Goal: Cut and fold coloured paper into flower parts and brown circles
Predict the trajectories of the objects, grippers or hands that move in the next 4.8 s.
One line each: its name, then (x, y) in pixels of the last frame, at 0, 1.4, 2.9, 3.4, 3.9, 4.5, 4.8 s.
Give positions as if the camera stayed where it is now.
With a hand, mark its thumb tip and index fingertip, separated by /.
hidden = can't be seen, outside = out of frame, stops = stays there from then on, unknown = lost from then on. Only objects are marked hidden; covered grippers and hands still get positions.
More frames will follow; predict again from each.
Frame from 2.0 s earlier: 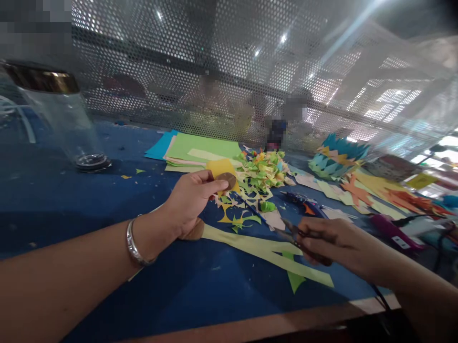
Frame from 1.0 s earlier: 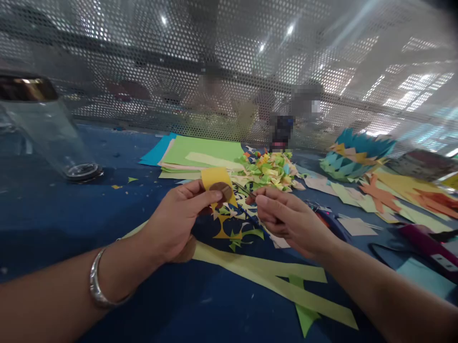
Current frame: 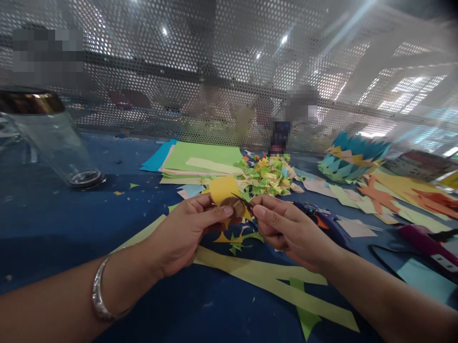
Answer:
bright yellow paper strip: (224, 189) (228, 190) (234, 201) (232, 191) (227, 184) (240, 189) (235, 192)
brown circle: (233, 209) (234, 210) (234, 219) (227, 206) (224, 203) (232, 213) (231, 212)
left hand: (237, 207)/(240, 201) (238, 209)/(240, 206) (244, 220)/(243, 215) (236, 201)/(238, 204) (234, 196)/(233, 201) (241, 207)/(240, 216) (239, 208)/(239, 217)
right hand: (255, 207)/(256, 216) (256, 208)/(256, 218) (242, 221)/(250, 223) (254, 205)/(252, 222) (256, 203)/(261, 228) stops

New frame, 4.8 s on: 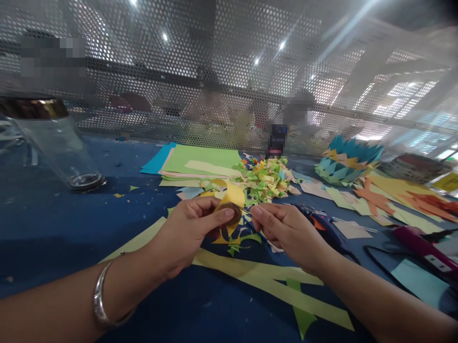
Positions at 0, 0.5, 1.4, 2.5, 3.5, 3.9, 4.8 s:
bright yellow paper strip: (233, 194) (233, 199) (226, 198) (225, 205) stops
brown circle: (229, 213) (226, 215) (228, 218) (227, 221) (229, 215) (230, 218) (234, 228)
left hand: (237, 209)/(237, 219) (238, 213)/(236, 218) (242, 217)/(237, 226) (244, 225)/(240, 230) (241, 213)/(243, 218) (242, 215)/(244, 218) (249, 231)/(243, 241)
right hand: (251, 207)/(260, 233) (251, 211)/(264, 233) (252, 214)/(265, 234) (239, 232)/(251, 229) (249, 217)/(252, 232) (250, 218)/(255, 234) (245, 222)/(253, 227)

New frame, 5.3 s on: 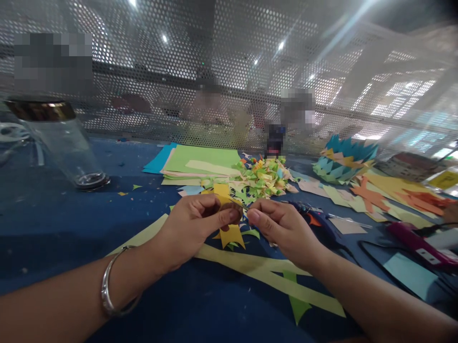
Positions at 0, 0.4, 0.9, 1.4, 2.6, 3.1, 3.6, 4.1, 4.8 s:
right hand: (248, 213)/(251, 227) (250, 212)/(256, 231) (250, 212)/(262, 231) (250, 212)/(266, 230) (251, 213)/(271, 230) stops

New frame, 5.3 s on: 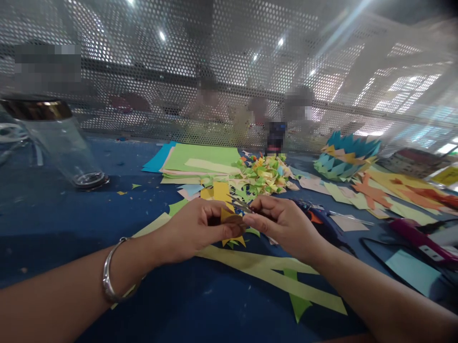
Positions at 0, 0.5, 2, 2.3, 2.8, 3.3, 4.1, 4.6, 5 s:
brown circle: (233, 222) (232, 225) (231, 213) (230, 211) stops
left hand: (245, 229)/(244, 233) (246, 233)/(231, 242) (241, 212)/(237, 214) (239, 210)/(236, 212) (239, 210)/(238, 212) (237, 210)/(234, 214) (235, 211)/(235, 214) (235, 212)/(232, 219) (234, 216)/(235, 221)
right hand: (241, 220)/(255, 224) (240, 223)/(250, 226) (250, 210)/(259, 233) (253, 210)/(265, 232) (253, 210)/(267, 233) (252, 210)/(267, 232) (252, 210)/(268, 231) (253, 211)/(274, 230) (251, 212)/(268, 231)

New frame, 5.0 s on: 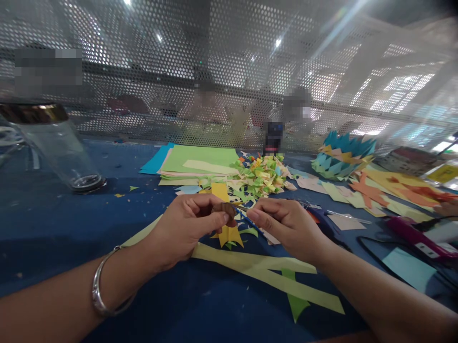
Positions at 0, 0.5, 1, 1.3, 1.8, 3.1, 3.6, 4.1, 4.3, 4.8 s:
small scissors: (245, 210) (246, 205) (247, 200) (245, 203) (243, 207) (247, 202) stops
brown circle: (224, 212) (222, 211) (212, 211) (216, 206) (226, 212) (197, 211) hidden hidden hidden hidden
brown circle: hidden hidden (181, 250) (181, 250) (181, 250) (181, 250) (181, 250) (184, 248) (184, 249) (215, 218)
left hand: (231, 217)/(232, 222) (229, 217)/(230, 220) (220, 209)/(220, 219) (225, 204)/(224, 211) (233, 211)/(233, 215) (212, 220)/(208, 212) (198, 218)/(197, 212) (188, 259)/(191, 235) (178, 262)/(190, 236) (219, 212)/(214, 208)
right hand: (248, 212)/(265, 232) (249, 208)/(269, 226) (251, 204)/(266, 219) (246, 207)/(262, 221) (245, 212)/(258, 226) (249, 208)/(262, 223) stops

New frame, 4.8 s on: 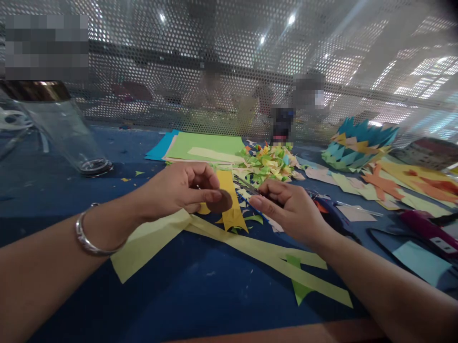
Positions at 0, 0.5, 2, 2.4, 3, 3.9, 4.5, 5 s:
small scissors: (253, 190) (252, 193) (255, 192) (258, 187) (256, 188) (249, 192) (259, 179) (259, 182)
brown circle: (219, 201) (241, 202) (248, 195) (252, 193) (246, 198) (236, 206) (241, 197) (237, 194)
pale yellow paper strip: (215, 154) (215, 154) (217, 155) (224, 155) (245, 158) (231, 178) (235, 165) (235, 175)
left hand: (223, 196)/(218, 193) (234, 205)/(228, 202) (207, 154)/(206, 149) unknown
right hand: (249, 199)/(265, 208) (245, 202)/(256, 206) (248, 201)/(258, 205) (251, 195)/(261, 199) (249, 199)/(255, 201) (241, 206)/(247, 197) (247, 195)/(253, 192) (251, 192)/(258, 200)

